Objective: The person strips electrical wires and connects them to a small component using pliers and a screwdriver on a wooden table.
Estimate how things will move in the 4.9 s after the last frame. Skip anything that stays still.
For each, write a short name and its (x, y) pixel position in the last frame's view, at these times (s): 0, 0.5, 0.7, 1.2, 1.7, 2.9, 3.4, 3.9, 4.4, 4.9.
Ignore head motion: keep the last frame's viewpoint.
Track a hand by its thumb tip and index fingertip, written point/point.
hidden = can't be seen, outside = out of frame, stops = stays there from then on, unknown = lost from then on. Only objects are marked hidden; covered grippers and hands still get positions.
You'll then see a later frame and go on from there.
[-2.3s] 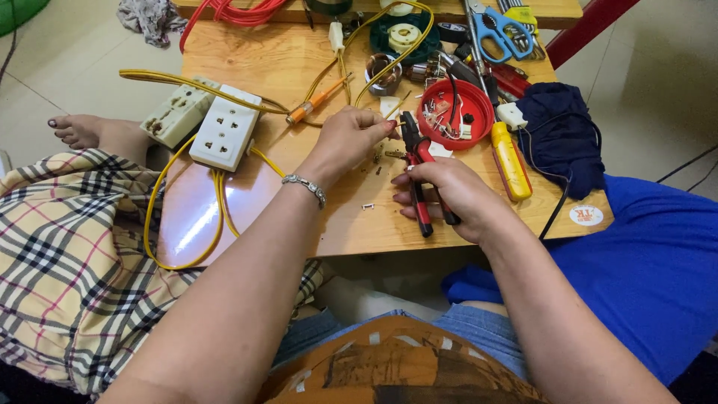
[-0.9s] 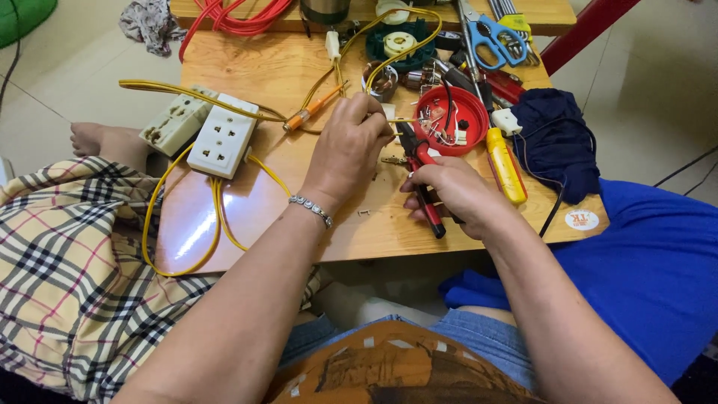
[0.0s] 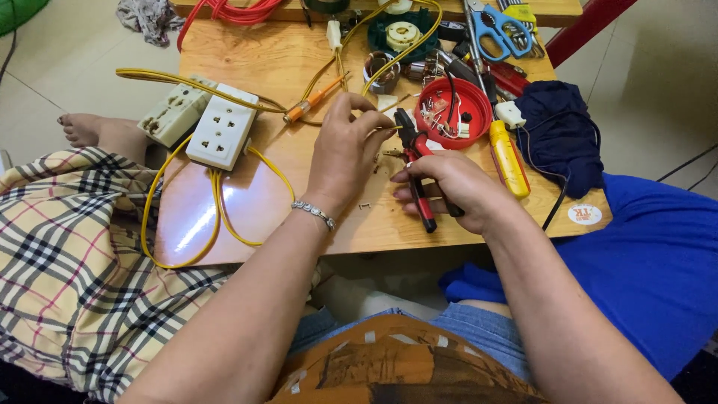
red and black pliers: (420, 162) (416, 161) (415, 161) (415, 160) (414, 160) (426, 178) (416, 187) (406, 185) (395, 183) (396, 185)
left hand: (392, 129)/(388, 128) (387, 127)/(387, 127) (388, 127)/(387, 127) (387, 127)/(385, 127) (383, 125)/(385, 125) (366, 96)/(365, 102) (383, 94)/(376, 103) (355, 88)/(365, 94) (351, 95)/(363, 99) (365, 92)/(365, 98)
right hand: (411, 172)/(404, 174) (407, 171)/(401, 168) (406, 170)/(401, 167) (408, 171)/(401, 170) (407, 168)/(399, 169) (418, 187)/(408, 187) (410, 185)/(400, 183) (395, 190)/(390, 188) (388, 193)/(382, 189) (388, 192)/(381, 193)

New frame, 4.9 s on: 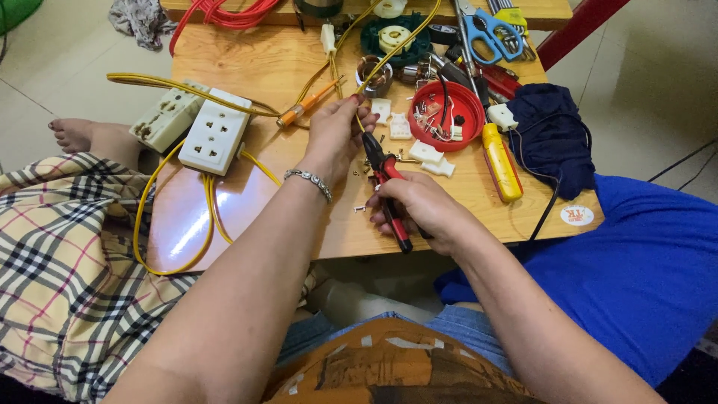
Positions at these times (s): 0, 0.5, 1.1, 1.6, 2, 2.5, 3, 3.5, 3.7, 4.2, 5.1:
red and black pliers: (388, 184) (385, 189) (390, 195) (393, 202) (399, 207) (406, 207) (452, 180) (441, 162) (425, 158) (411, 155) (403, 157)
yellow electrical wire: (362, 85) (360, 82) (371, 79) (390, 79) (392, 79) (387, 76) (393, 74) (388, 81) (390, 88) stops
left hand: (357, 93)/(358, 99) (344, 87)/(355, 108) (357, 75)/(358, 81) (374, 88)/(377, 86) (375, 95)/(382, 90) (367, 94)/(375, 89) (402, 130)/(412, 106) (403, 107)/(402, 105) (400, 114)/(399, 109) (389, 116)/(386, 112) (371, 111)/(379, 118)
right hand: (380, 191)/(374, 192) (376, 200)/(370, 200) (388, 207)/(372, 206) (387, 212)/(376, 213) (391, 214)/(380, 216) (399, 211)/(386, 215) (456, 187)/(436, 193) (432, 170)/(425, 167) (414, 169)/(409, 166) (400, 164)/(397, 162) (390, 167)/(390, 164)

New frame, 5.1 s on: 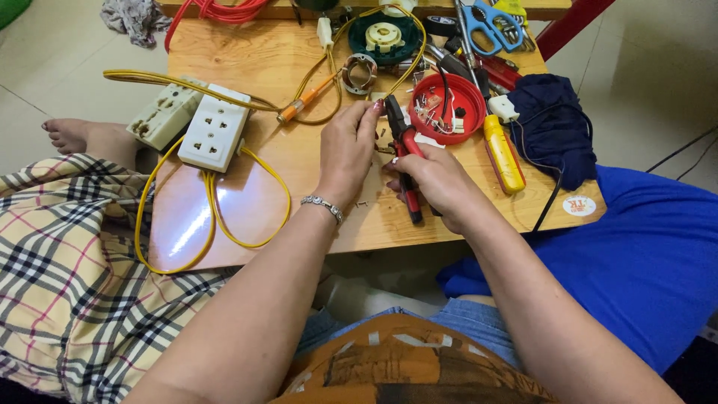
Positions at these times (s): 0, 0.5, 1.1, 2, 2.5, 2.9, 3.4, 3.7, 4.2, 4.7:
red and black pliers: (406, 153) (411, 149) (405, 149) (405, 152) (405, 152) (406, 151) (432, 159) (434, 161) (420, 183) (413, 182)
yellow electrical wire: (394, 88) (392, 89) (391, 90) (393, 91) (392, 91) (393, 89) (381, 89) (382, 86) (366, 88) (366, 92)
left hand: (373, 107)/(381, 114) (388, 113)/(390, 109) (382, 115)/(383, 117) (384, 116)/(382, 131) (383, 116)/(382, 131) (384, 117)/(384, 131) (383, 114)/(394, 111) (384, 113)/(395, 110) (356, 114)/(365, 121) (352, 121)/(370, 124)
right hand: (393, 164)/(392, 160) (399, 162)/(396, 158) (394, 160)/(390, 159) (395, 153)/(393, 158) (395, 151)/(392, 157) (395, 151)/(394, 154) (426, 169)/(420, 166) (428, 169)/(419, 166) (417, 188)/(407, 188) (410, 188)/(400, 189)

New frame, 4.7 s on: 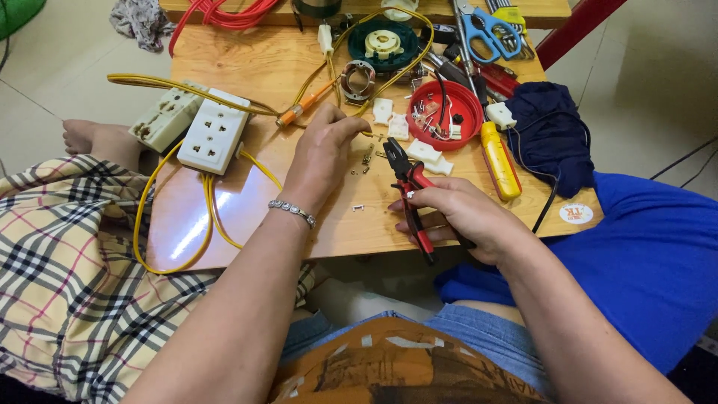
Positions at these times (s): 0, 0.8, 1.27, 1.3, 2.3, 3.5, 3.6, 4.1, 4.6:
red and black pliers: (414, 191) (406, 193) (399, 204) (399, 205) (390, 216) (409, 199) (407, 193) (426, 185) (425, 192)
yellow electrical wire: (368, 101) (362, 111) (356, 112) (356, 112) (366, 101) (355, 96) (355, 95) (356, 97) (361, 95)
left hand: (354, 130)/(372, 133) (351, 125)/(354, 128) (340, 105)/(362, 115) (340, 104)/(362, 114) (352, 110)/(364, 130) (339, 98)/(350, 120) (339, 99)/(352, 120) (340, 98)/(355, 123) (340, 100)/(354, 126)
right hand: (411, 197)/(401, 198) (403, 200)/(394, 203) (392, 209)/(385, 214) (391, 210)/(384, 215) (386, 223)/(367, 223) (400, 195)/(384, 200) (402, 184)/(383, 191) (416, 190)/(407, 192) (421, 225)/(422, 174)

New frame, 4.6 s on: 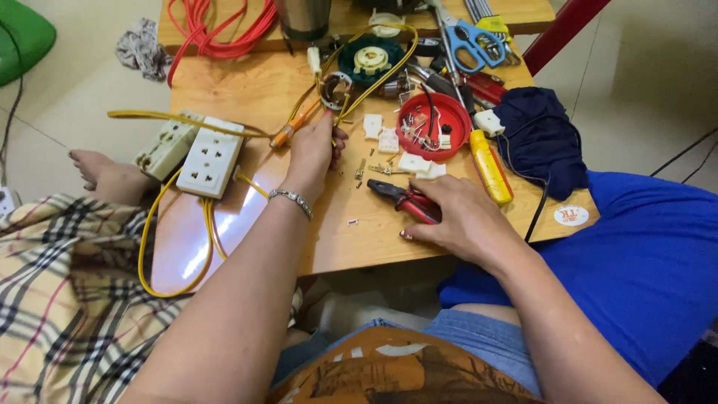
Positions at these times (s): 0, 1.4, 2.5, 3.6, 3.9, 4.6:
yellow electrical wire: (349, 108) (354, 105) (341, 94) (355, 100) (356, 110) (351, 107)
left hand: (328, 113)/(343, 138) (334, 109)/(351, 128) (330, 102)/(347, 124) (342, 109)/(362, 127) (369, 128)/(369, 128) (365, 125)/(366, 129)
right hand: (412, 234)/(411, 183) (385, 175)/(394, 138) (358, 163)/(369, 143) (377, 156)/(375, 165) (396, 145)/(390, 159) (387, 146)/(391, 146)

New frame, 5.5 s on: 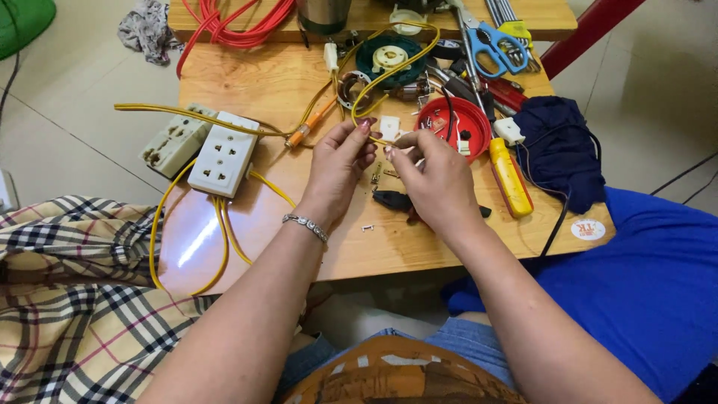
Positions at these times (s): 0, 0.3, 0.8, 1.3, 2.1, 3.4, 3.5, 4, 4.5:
left hand: (367, 125)/(372, 120) (371, 128)/(376, 120) (371, 129)/(375, 121) (372, 139)/(377, 131) stops
right hand: (392, 156)/(396, 146) (398, 159)/(393, 165) (430, 138)/(424, 139) (415, 149)/(411, 142) (401, 157)/(405, 150) (400, 156)/(400, 156) (403, 154)/(401, 162) (400, 156)/(400, 144) (423, 145)/(413, 150)

